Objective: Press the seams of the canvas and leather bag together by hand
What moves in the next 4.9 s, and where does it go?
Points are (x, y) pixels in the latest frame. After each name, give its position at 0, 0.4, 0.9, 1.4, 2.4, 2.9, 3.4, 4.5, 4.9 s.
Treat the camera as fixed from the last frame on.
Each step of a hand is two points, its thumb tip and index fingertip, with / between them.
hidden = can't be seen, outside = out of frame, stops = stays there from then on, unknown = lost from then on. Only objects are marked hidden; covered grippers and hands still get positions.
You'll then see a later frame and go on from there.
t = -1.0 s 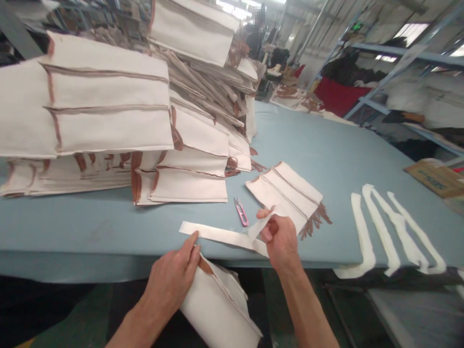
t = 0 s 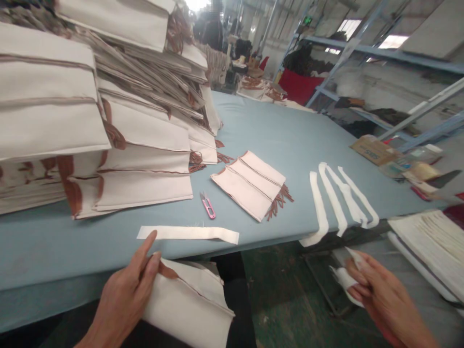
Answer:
cream canvas bag with brown leather lining: (192, 306) (165, 311) (176, 313) (170, 316) (156, 334) (148, 345) (153, 338) (136, 347) outside
white fabric strip: (347, 276) (214, 269) (217, 293) (184, 297) (166, 314) (166, 312) (183, 309) (165, 309) (170, 300)
left hand: (156, 257)/(156, 235) (211, 295)/(206, 314) (215, 300)/(220, 263) (208, 293)/(222, 281) unknown
right hand: (352, 260)/(349, 265) (256, 256)/(236, 262) (254, 280)/(250, 297) (255, 271)/(251, 260) (156, 310)/(163, 325) (164, 299)/(165, 317) (174, 292)/(189, 311) (155, 301)/(159, 317) (172, 287)/(169, 298)

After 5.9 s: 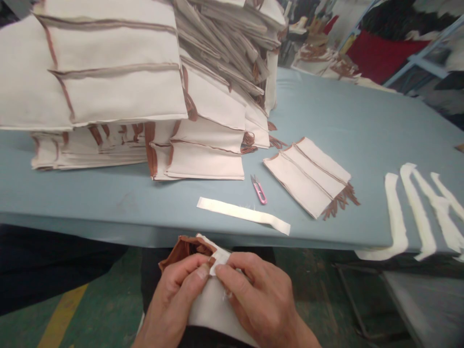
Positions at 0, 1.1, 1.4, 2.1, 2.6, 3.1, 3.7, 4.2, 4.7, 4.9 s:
cream canvas bag with brown leather lining: (210, 302) (208, 304) (208, 304) (217, 306) (220, 308) (218, 309) (218, 311) (218, 314) (210, 305) (215, 303)
white fabric strip: (220, 263) (219, 262) (218, 261) (230, 273) (229, 274) (226, 277) (224, 282) (221, 286) (217, 299) (222, 298)
left hand: (210, 264)/(216, 273) (204, 258)/(213, 268) (200, 260)/(209, 260) (215, 271)/(225, 281) (216, 273)/(229, 283) (218, 275)/(233, 279) (219, 280)/(230, 289) (214, 279)/(220, 299) (206, 283)/(214, 301) (211, 276)/(212, 297)
right hand: (230, 273)/(216, 271) (224, 277)/(215, 275) (222, 274)/(216, 274) (233, 266)/(229, 270) (228, 262)/(226, 274) (232, 264)/(231, 283) (229, 262)/(228, 281) (222, 269)/(225, 278) unknown

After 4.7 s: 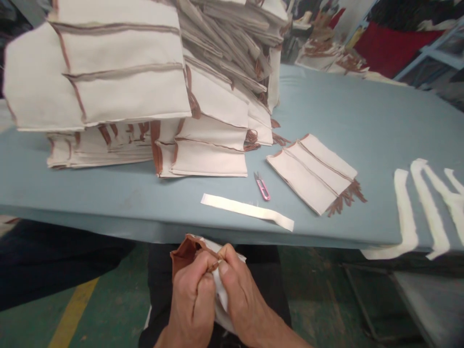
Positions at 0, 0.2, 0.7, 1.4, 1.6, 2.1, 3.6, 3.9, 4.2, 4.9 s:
cream canvas bag with brown leather lining: (214, 295) (218, 292) (233, 308) (229, 329) (228, 314) (220, 297) (220, 298) (226, 310) (210, 289) (207, 290)
white fabric strip: (220, 289) (225, 288) (241, 292) (255, 324) (252, 311) (243, 286) (237, 308) (252, 322) (234, 291) (209, 303)
left hand: (210, 273)/(218, 291) (215, 267)/(216, 286) (214, 263)/(210, 281) (217, 278)/(224, 302) (220, 270)/(225, 291) (239, 259)/(210, 279) (225, 254)/(197, 274) (233, 283)/(200, 305) (217, 270)/(194, 295) (200, 257)/(197, 274)

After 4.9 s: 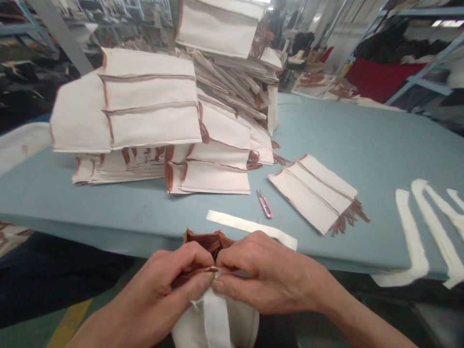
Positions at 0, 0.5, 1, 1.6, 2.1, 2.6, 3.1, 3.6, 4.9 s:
cream canvas bag with brown leather lining: (215, 304) (214, 305) (222, 313) (216, 316) (214, 317) (217, 312) (215, 313) (216, 313) (196, 307)
white fabric strip: (216, 317) (215, 317) (221, 323) (223, 337) (221, 340) (227, 334) (223, 334) (226, 332) outside
left hand: (208, 271)/(205, 289) (198, 278)/(211, 279) (208, 287)/(230, 286) (209, 291)/(199, 320) (214, 301)/(209, 321) (214, 295)/(194, 315) (221, 287)/(195, 307) (219, 272)/(188, 292) (213, 315)/outside
right hand: (218, 287)/(246, 286) (220, 280)/(241, 290) (220, 269)/(244, 294) (225, 296)/(236, 315) (230, 292)/(239, 315) (232, 289)/(233, 304) (233, 281)/(234, 298) (223, 259)/(229, 269) outside

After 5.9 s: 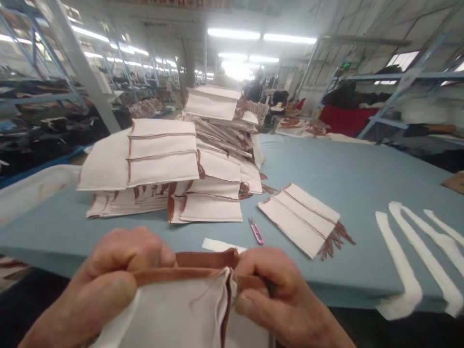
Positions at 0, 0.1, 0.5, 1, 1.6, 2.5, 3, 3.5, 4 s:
cream canvas bag with brown leather lining: (192, 309) (208, 310) outside outside outside outside (236, 336) (231, 335) (235, 341)
right hand: (237, 300)/(246, 301) (256, 305)/(266, 310) (256, 343)/(277, 342) outside (257, 328)/(273, 339) (259, 301)/(257, 315) (247, 306)/(255, 308) (240, 307)/(254, 314) (242, 300)/(252, 317)

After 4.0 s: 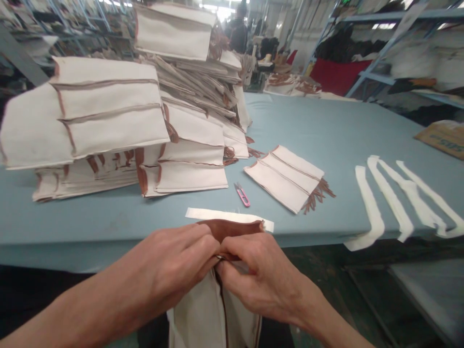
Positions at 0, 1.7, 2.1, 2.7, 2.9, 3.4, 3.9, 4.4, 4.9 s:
cream canvas bag with brown leather lining: (215, 304) (201, 304) (200, 295) (216, 290) (215, 292) (217, 286) (218, 307) (235, 303) (241, 299)
right hand: (223, 264)/(234, 278) (216, 278)/(219, 297) (214, 278)/(221, 297) (229, 297)/(229, 311) (240, 288)/(231, 304) (235, 283)/(245, 276) (251, 280)/(254, 292) (251, 269)/(259, 278) (252, 263)/(246, 263)

